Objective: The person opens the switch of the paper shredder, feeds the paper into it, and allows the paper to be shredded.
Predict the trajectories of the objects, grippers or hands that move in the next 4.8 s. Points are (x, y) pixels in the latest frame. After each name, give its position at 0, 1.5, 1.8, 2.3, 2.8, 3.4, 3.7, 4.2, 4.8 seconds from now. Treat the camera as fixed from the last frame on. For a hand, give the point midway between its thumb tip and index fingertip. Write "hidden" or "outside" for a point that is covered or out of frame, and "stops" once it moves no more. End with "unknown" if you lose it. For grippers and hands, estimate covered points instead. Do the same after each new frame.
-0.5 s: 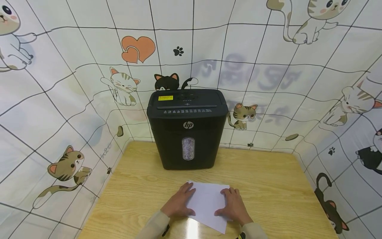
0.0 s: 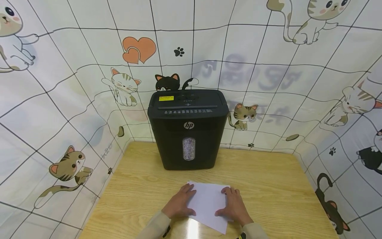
blank white paper sheet: (207, 206) (207, 199) (207, 197) (206, 187) (205, 175) (201, 165) (200, 159) (198, 149) (196, 137)
left hand: (198, 203) (190, 191) (188, 188) (189, 179) (186, 170) (182, 161) (179, 155) (176, 146) (173, 134)
right hand: (221, 203) (227, 192) (232, 191) (230, 181) (229, 168) (226, 156) (226, 151) (225, 141) (224, 128)

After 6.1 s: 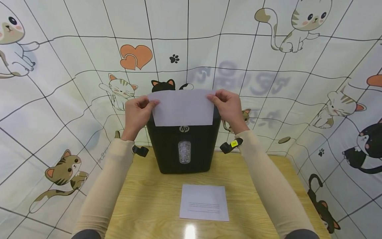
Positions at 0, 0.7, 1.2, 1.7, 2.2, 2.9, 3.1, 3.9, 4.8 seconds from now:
blank white paper sheet: (183, 108) (181, 97) (180, 95) (181, 97) (182, 100) (183, 102) (183, 103) (183, 108) hidden
left hand: (159, 103) (158, 90) (159, 88) (159, 94) (159, 98) (161, 101) (161, 104) (165, 104) (161, 112)
right hand: (211, 97) (209, 87) (207, 84) (208, 89) (208, 93) (208, 96) (208, 98) (205, 104) (213, 110)

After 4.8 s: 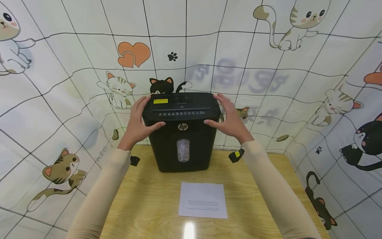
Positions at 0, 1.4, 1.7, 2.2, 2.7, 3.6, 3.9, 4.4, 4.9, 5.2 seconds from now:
left hand: (159, 110) (160, 157) (164, 164) (173, 175) (184, 185) (195, 203) stops
right hand: (212, 108) (229, 155) (227, 163) (222, 176) (219, 183) (213, 200) (213, 205) stops

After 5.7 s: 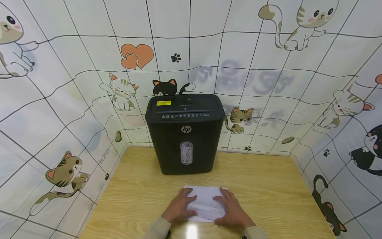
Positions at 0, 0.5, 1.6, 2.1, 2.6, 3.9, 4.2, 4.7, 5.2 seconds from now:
white sheet with printed text: (205, 202) (205, 200) (207, 192) (208, 187) (208, 182) (203, 165) (200, 160) (197, 152) (193, 142)
left hand: (200, 205) (200, 204) (193, 193) (193, 182) (191, 177) (184, 161) (181, 157) (178, 148) (173, 138)
right hand: (216, 211) (216, 211) (226, 194) (231, 185) (230, 178) (226, 160) (225, 156) (222, 147) (221, 138)

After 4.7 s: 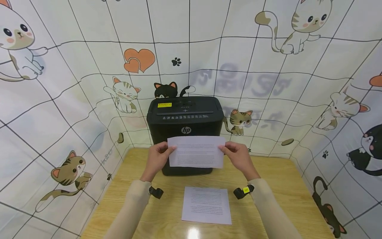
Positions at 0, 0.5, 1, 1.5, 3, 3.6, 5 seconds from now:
white sheet with printed text: (196, 152) (193, 142) (192, 132) (190, 121) (184, 95) (184, 98) (184, 103)
left hand: (178, 148) (174, 138) (171, 129) (168, 117) (162, 91) (164, 95) (166, 100)
right hand: (221, 148) (219, 139) (219, 128) (217, 116) (210, 89) (209, 93) (208, 100)

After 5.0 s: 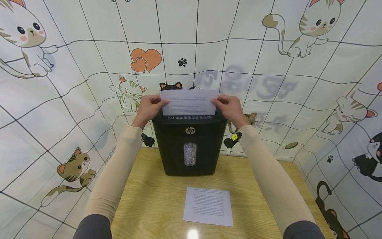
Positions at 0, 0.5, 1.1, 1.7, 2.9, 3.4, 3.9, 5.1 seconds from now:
white sheet with printed text: (189, 104) (189, 106) (189, 110) (188, 113) hidden hidden hidden hidden
left hand: (171, 100) (171, 105) (172, 105) (170, 101) (155, 121) (159, 139) (165, 154) (192, 190)
right hand: (214, 101) (213, 107) (211, 106) (210, 104) (231, 118) (235, 134) (235, 149) (223, 191)

